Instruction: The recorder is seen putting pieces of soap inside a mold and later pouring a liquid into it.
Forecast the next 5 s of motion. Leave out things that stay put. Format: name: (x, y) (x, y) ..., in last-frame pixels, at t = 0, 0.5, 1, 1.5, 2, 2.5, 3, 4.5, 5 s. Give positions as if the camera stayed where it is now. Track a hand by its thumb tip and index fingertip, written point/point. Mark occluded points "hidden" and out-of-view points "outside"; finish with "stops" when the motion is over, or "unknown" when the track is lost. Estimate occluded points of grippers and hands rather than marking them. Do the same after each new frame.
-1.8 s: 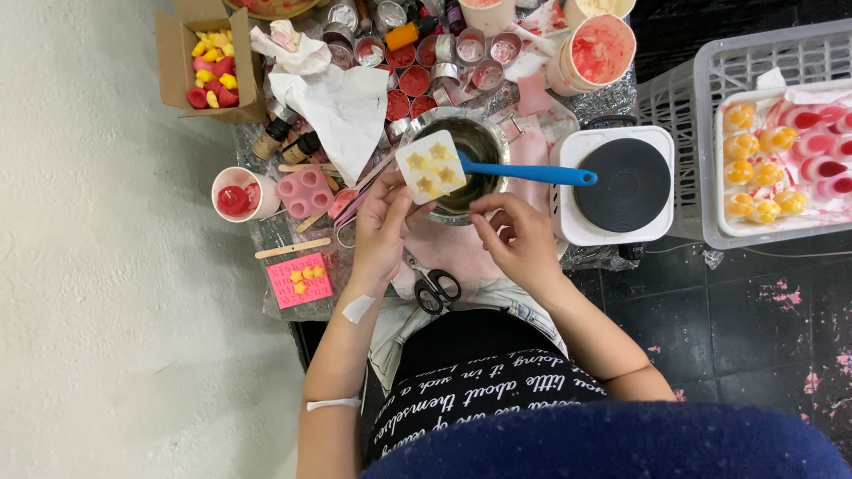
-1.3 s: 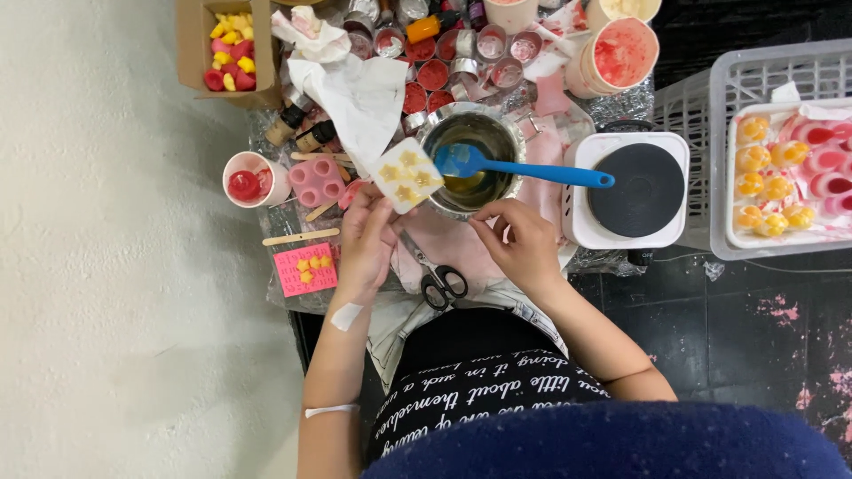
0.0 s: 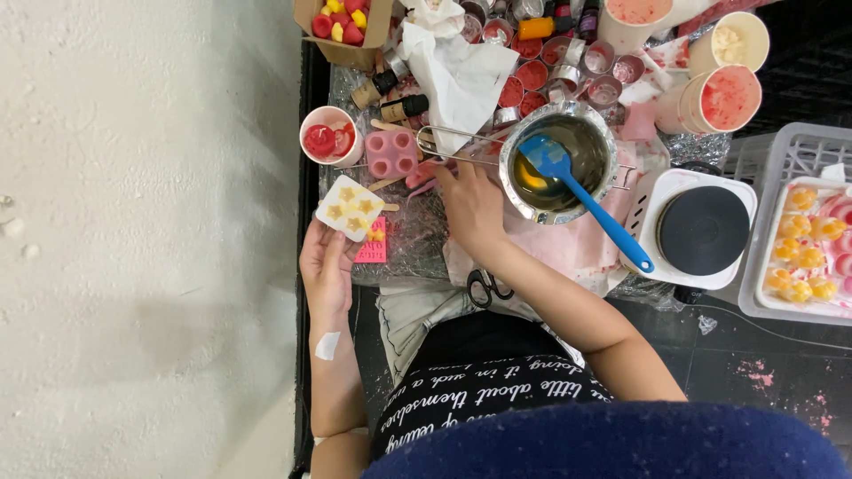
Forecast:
white silicone mold with yellow stars: (350, 208) (385, 190) (484, 165) (500, 164) (504, 167) (493, 168) (500, 174) (514, 171) (522, 180)
thin metal scraper blade: hidden (451, 199) (479, 195) (507, 191) (537, 186) (543, 188) (554, 179) (554, 185) (562, 176)
left hand: (339, 232)/(333, 204) (371, 214)/(363, 187) (470, 192)/(462, 160) (487, 190)/(482, 161) (493, 193)/(482, 161) (479, 193)/(467, 160) (483, 197)/(478, 166) (498, 194)/(491, 164) (503, 200)/(501, 171)
right hand: (448, 185)/(432, 166) (460, 218)/(464, 205) (529, 225)/(530, 213) (550, 218)/(550, 204) (554, 212)/(556, 198) (557, 209)/(559, 198) (564, 201)/(564, 190) (570, 206)/(574, 194) (574, 197)/(576, 184)

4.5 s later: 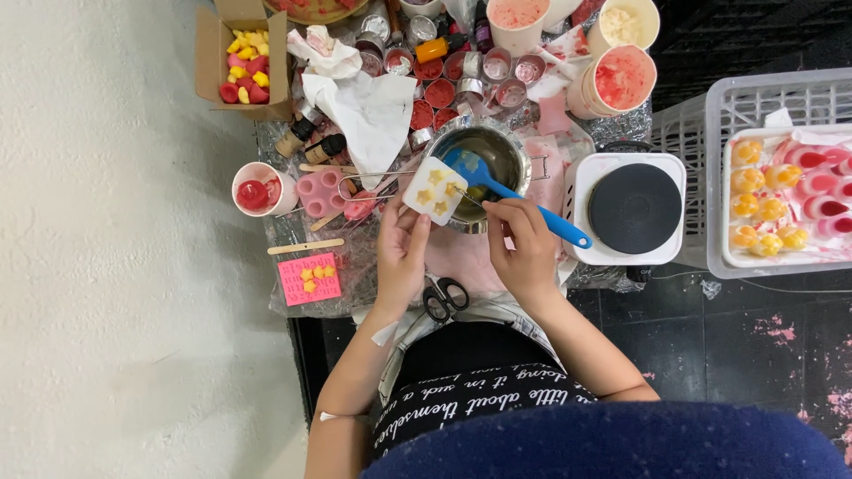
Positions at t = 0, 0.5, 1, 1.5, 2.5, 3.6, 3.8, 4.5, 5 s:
white silicone mold with yellow stars: (435, 190) (447, 197) (441, 196) (443, 194) (437, 196) (423, 262) (457, 263) stops
thin metal scraper blade: (470, 198) (476, 188) (470, 191) (466, 200) (490, 180) (490, 204) (492, 209) (465, 241) hidden
left hand: (423, 216)/(413, 188) (432, 220)/(427, 192) (428, 219)/(422, 188) (430, 218)/(424, 188) (425, 220)/(419, 190) (404, 252)/(419, 234) (452, 255)/(451, 237) (465, 257)/(467, 243) (380, 249)/(371, 247)
right hand: (492, 215)/(489, 204) (493, 205)/(488, 193) (493, 209)/(488, 197) (492, 213)/(487, 203) (513, 203)/(507, 186) (512, 227)/(506, 218) (514, 235)/(511, 223) (484, 252)/(487, 238) (543, 224)/(559, 185)

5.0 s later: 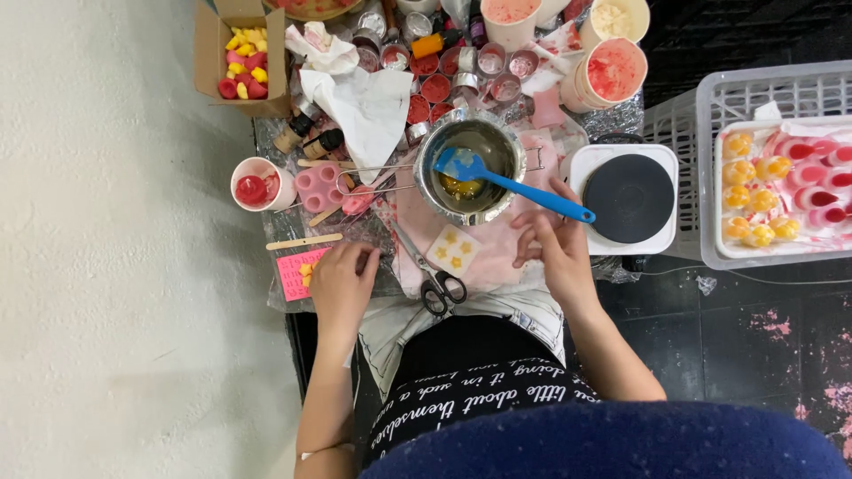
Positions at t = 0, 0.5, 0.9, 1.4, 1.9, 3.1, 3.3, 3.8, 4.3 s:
blue silicone spatula: (515, 188) (541, 196) (667, 223) (757, 219) (750, 216) (723, 263) (750, 256) (738, 256) (725, 243)
steel melting pot with wire handle: (470, 168) (470, 180) (541, 180) (646, 210) (646, 223) (660, 217) stops
left hand: (376, 250)/(367, 248) (403, 211)/(391, 188) (454, 226)/(437, 204) (540, 243)/(556, 199) (540, 243)/(558, 203) (560, 239)/(565, 197) (559, 241)/(561, 201) stops
right hand: (538, 221)/(552, 181) (558, 196)/(560, 186) (654, 241)/(682, 224) (752, 219)/(773, 215) (731, 212)/(742, 201) (720, 244)/(695, 254) (753, 252)/(747, 253) (768, 247)/(727, 268) (736, 219)/(709, 246)

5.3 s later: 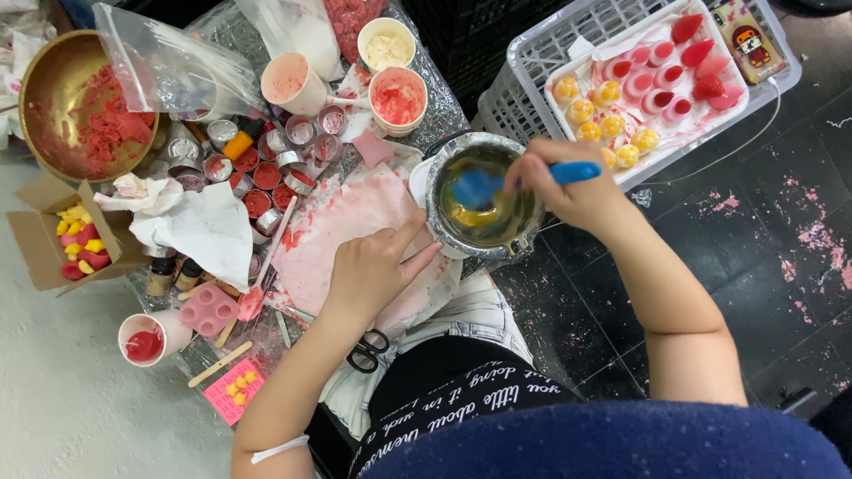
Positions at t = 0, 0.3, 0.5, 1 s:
blue silicone spatula: (527, 180) (530, 182) (526, 189) (553, 195)
right hand: (534, 150)/(528, 176) (519, 161)/(523, 193) (514, 166)/(522, 195) (549, 209)/(546, 195)

